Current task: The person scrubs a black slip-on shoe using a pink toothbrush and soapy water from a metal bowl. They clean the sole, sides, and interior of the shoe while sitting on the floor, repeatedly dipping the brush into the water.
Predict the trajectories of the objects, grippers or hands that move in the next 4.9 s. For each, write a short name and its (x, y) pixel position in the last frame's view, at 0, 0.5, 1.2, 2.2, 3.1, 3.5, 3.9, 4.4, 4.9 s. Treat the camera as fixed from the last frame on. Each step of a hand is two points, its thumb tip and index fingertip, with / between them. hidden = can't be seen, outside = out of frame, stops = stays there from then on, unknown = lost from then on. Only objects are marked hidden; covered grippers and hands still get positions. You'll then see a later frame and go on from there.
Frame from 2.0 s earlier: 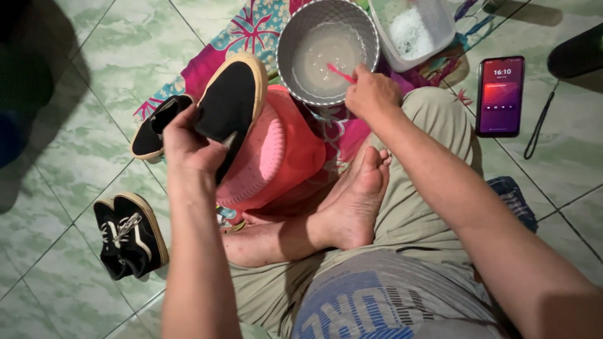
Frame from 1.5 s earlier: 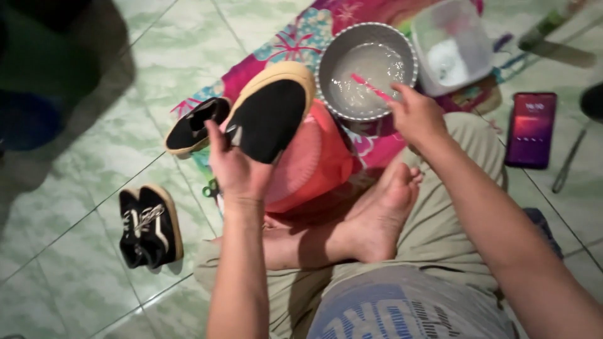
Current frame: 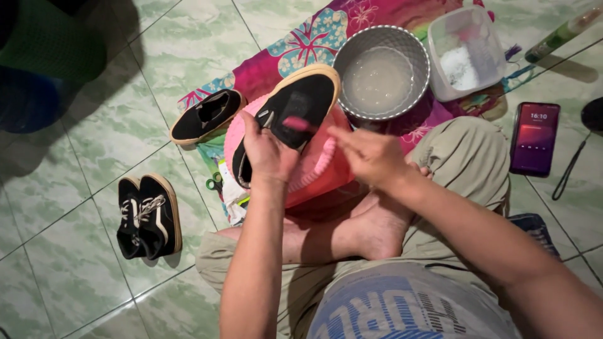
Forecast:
pink toothbrush: (316, 130) (394, 90) (384, 83) (386, 77) (311, 105) (326, 89) (316, 83) (319, 92) (323, 104)
left hand: (240, 106)/(286, 90) (237, 103)/(282, 91) (237, 103)/(279, 91) (238, 103)/(280, 92) (242, 114)/(281, 97) (232, 110)/(278, 90) (238, 107)/(276, 92) (239, 103)/(271, 94) (252, 98)/(274, 97)
right hand: (344, 144)/(331, 133) (397, 107)/(401, 100) (397, 90)/(394, 91) (407, 106)/(402, 95) (339, 124)/(324, 110) (347, 110)/(335, 96) (339, 107)/(328, 91) (341, 116)/(329, 102) (351, 114)/(337, 108)

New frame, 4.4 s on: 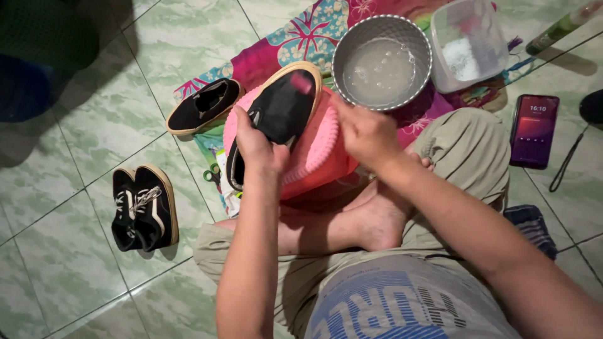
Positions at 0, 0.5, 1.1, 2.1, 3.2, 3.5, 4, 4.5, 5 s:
pink toothbrush: (320, 92) (325, 104) (322, 107) (302, 144) (313, 115) (319, 112) (302, 82) (401, 84) (402, 77)
left hand: (238, 102)/(271, 94) (251, 97)/(274, 96) (232, 94)/(268, 95) (237, 96)/(273, 93) (206, 93)/(271, 90) (209, 90)/(273, 86) (209, 86)/(272, 88) (218, 92)/(266, 82) (226, 93)/(280, 85)
right hand: (342, 117)/(331, 102) (353, 114)/(339, 109) (347, 128)/(332, 119) (330, 160)/(318, 151) (339, 134)/(324, 124) (348, 129)/(332, 117) (329, 105)/(310, 86) (417, 99)/(413, 94) (417, 88)/(414, 92)

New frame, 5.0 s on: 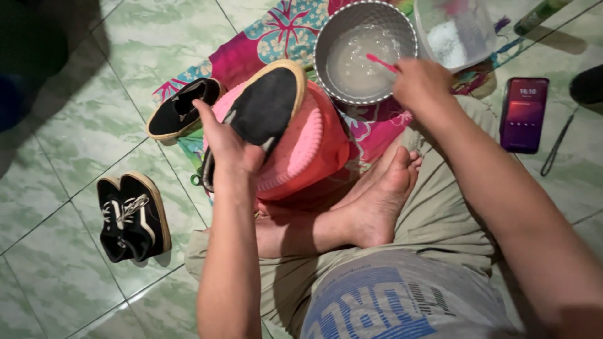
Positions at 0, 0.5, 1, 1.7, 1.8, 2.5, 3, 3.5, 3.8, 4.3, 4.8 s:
pink toothbrush: (386, 65) (399, 69) (273, 124) (290, 98) (273, 125) (293, 109) (275, 128) (289, 114) (283, 118) (302, 90) (323, 78)
left hand: (196, 98)/(256, 84) (254, 106)/(259, 108) (294, 122)/(296, 126) (283, 132)/(283, 145) (294, 136)/(290, 131) (294, 128)/(292, 139) (297, 127)/(293, 135) (290, 131)/(288, 135) (293, 133)/(291, 138) (288, 129)/(290, 141) (292, 139)/(282, 134)
right hand: (403, 76)/(399, 81) (412, 89)/(407, 75) (314, 129)/(289, 125) (339, 85)/(311, 87) (315, 104)/(292, 111) (333, 89)/(315, 94) (310, 112)/(297, 113) (318, 105)/(309, 102) (313, 106)/(303, 105) (333, 84)/(324, 80) (348, 85)/(342, 77)

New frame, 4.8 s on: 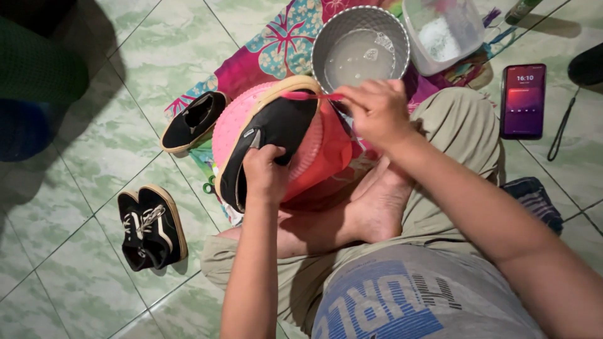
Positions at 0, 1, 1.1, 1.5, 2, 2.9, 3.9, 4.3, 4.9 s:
black slip-on shoe: (267, 137) (264, 131) (264, 131) (264, 131) (264, 120) (264, 117) (261, 115) stops
pink toothbrush: (317, 96) (307, 95) (282, 113) (329, 101) (377, 71) (380, 79) (281, 112) (282, 92) (297, 88)
left hand: (293, 154)/(283, 150) (208, 120)/(258, 100) (210, 117)/(266, 93) (208, 118)/(262, 96) (239, 103)/(263, 101) (225, 108)/(261, 94) (206, 111)/(258, 88) (201, 110)/(258, 85) (201, 109)/(257, 88)
right hand: (341, 100)/(334, 94) (333, 101)/(327, 96) (311, 117)/(303, 111) (354, 109)/(352, 103) (392, 87)/(389, 73) (395, 102)/(391, 86) (310, 122)/(296, 113) (309, 111)/(293, 96) (322, 101)/(302, 91)

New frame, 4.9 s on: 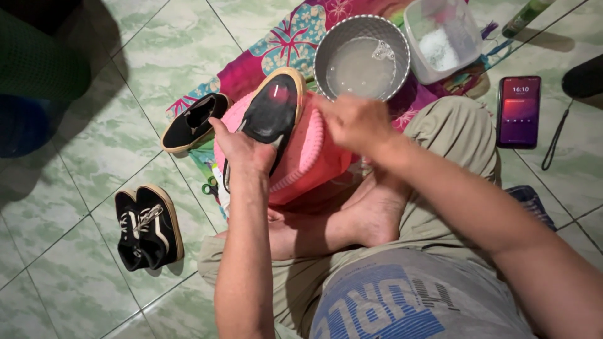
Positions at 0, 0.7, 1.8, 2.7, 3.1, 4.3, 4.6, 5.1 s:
black slip-on shoe: (267, 121) (266, 122) (269, 122) (267, 121) (265, 123) (254, 155) (255, 156) (254, 149)
pink toothbrush: (303, 99) (279, 142) (309, 125) (298, 83) (292, 102) (377, 80) (372, 88) (387, 79)
left hand: (208, 116)/(264, 97) (202, 114)/(260, 97) (208, 113)/(265, 100) (207, 110)/(265, 96) (204, 110)/(263, 96) (257, 211)/(168, 210) (272, 202)/(214, 181) (251, 188)/(221, 180)
right hand: (327, 112)/(308, 102) (309, 149)/(295, 144) (342, 136)/(327, 127) (323, 106)/(307, 91) (313, 121)/(295, 105) (387, 94)/(387, 90) (387, 103)/(383, 94) (406, 109)/(399, 90)

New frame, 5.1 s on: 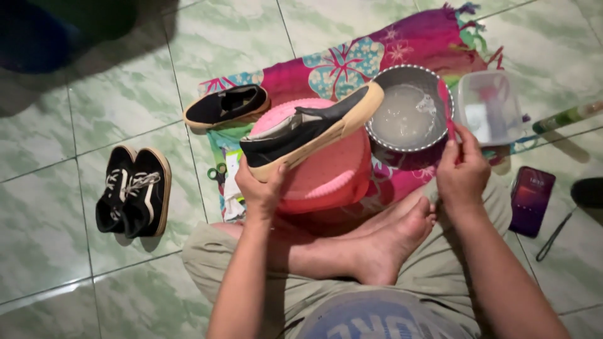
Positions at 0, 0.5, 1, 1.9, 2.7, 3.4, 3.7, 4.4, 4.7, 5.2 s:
black slip-on shoe: (309, 132) (310, 130) (307, 131) (311, 134) (315, 133) (316, 135) (315, 134) (318, 135) (318, 136) (323, 139)
pink toothbrush: (448, 113) (326, 143) (326, 150) (365, 112) (380, 109) (351, 124) (343, 131) (372, 135) (345, 138) (381, 143)
left hand: (286, 168)/(258, 152) (286, 167)/(258, 151) (287, 166)/(257, 151) (295, 166)/(258, 144) (297, 168)/(260, 143) (297, 169)/(263, 147) (300, 173)/(265, 150) (301, 176)/(266, 154) (301, 176)/(266, 154) (307, 184)/(273, 146)
right hand: (454, 144)/(455, 125) (345, 174)/(338, 160) (355, 179)/(343, 166) (413, 90)/(389, 91) (415, 85)/(404, 87) (389, 115)/(376, 115) (384, 133)/(369, 130) (410, 139)/(398, 138) (383, 139)/(374, 140) (419, 151)/(408, 142)

